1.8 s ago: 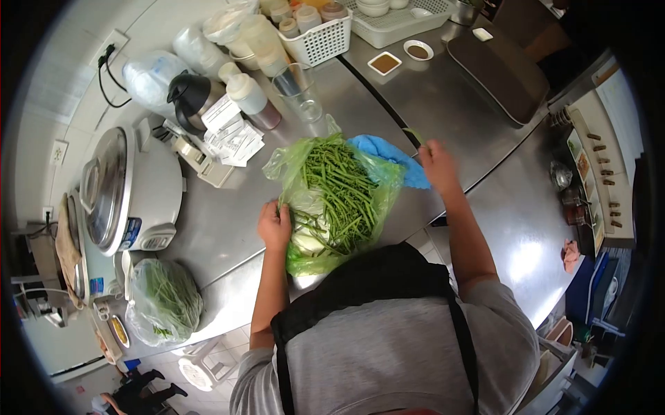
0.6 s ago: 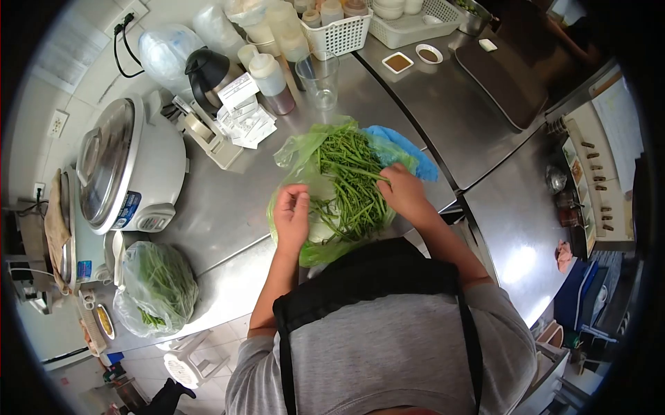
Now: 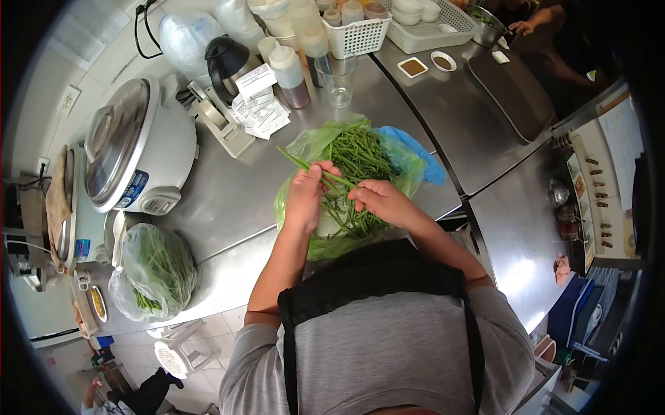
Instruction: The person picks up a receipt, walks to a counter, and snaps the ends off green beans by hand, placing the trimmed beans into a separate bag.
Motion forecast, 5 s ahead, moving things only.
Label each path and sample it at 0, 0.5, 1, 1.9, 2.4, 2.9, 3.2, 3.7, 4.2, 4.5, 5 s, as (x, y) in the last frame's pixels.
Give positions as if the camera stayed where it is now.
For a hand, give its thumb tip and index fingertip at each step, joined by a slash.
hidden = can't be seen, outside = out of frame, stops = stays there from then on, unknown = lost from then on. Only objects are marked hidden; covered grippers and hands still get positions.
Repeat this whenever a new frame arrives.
bunch of green beans: (320, 171) (344, 186) (340, 187) (348, 207) (340, 207) (320, 188) (317, 193) (330, 196) (330, 194) (335, 206) (323, 200)
left hand: (316, 164)/(330, 163) (347, 180)/(359, 185) (344, 192)/(351, 204) (354, 215)/(354, 225) (340, 189)/(348, 196) (312, 175)/(320, 174) (316, 178)/(322, 182) (332, 184)/(341, 183) (338, 199)/(343, 202) (338, 214)/(338, 213) (333, 202)/(331, 207)
right hand: (357, 192)/(351, 199) (366, 174)/(368, 179) (364, 185)/(363, 181) (369, 200)/(371, 198) (368, 180)/(369, 188) (352, 198)/(354, 194) (379, 163)/(385, 160) (358, 205)/(364, 203) (348, 186)/(346, 186) (344, 196)/(342, 196) (357, 191)/(357, 198)

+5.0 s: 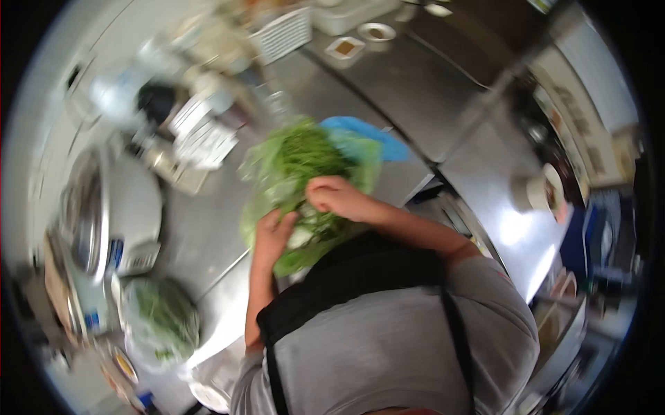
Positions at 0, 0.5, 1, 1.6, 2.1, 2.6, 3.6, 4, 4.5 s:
bunch of green beans: (283, 214) (269, 212) (290, 204) (287, 209) (269, 215) (267, 209) (298, 211) (293, 213) (238, 214)
left hand: (292, 214)/(293, 219) (275, 203)/(283, 218) (285, 192)/(296, 189) (300, 208)/(308, 211) (278, 215)/(283, 217) (276, 205)/(282, 209) (309, 211)/(315, 213) (304, 217)/(309, 219) (250, 214)/(253, 216)
right hand: (310, 198)/(313, 204) (333, 167)/(332, 161) (324, 196)/(326, 195) (301, 187)/(300, 185) (321, 202)/(318, 202) (336, 168)/(342, 167) (319, 188)/(323, 188) (323, 210)/(325, 204) (324, 181)/(320, 176)

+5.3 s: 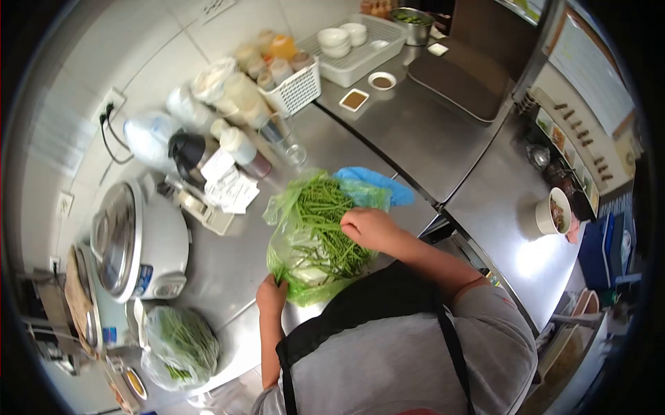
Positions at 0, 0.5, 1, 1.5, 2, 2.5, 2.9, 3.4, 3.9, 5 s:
bunch of green beans: (279, 276) (247, 288) (217, 270) (306, 242) (305, 245) (314, 253) (309, 250) (293, 250) (299, 250) (204, 290)
left hand: (286, 281)/(277, 282) (257, 288)/(253, 292) (231, 263)/(230, 265) (313, 240)/(320, 242) (316, 241)/(322, 241) (324, 258)/(327, 256) (318, 252)/(323, 257) (302, 244)/(309, 246) (302, 241)/(309, 239) (209, 286)/(213, 284)
right hand: (346, 228)/(347, 226) (357, 230)/(358, 226) (358, 217)/(362, 220) (334, 262)/(340, 257) (327, 256)/(327, 250) (335, 249)/(337, 247) (335, 215)/(339, 219) (337, 225)/(339, 222) (332, 234)/(332, 238) (322, 247)/(334, 244)

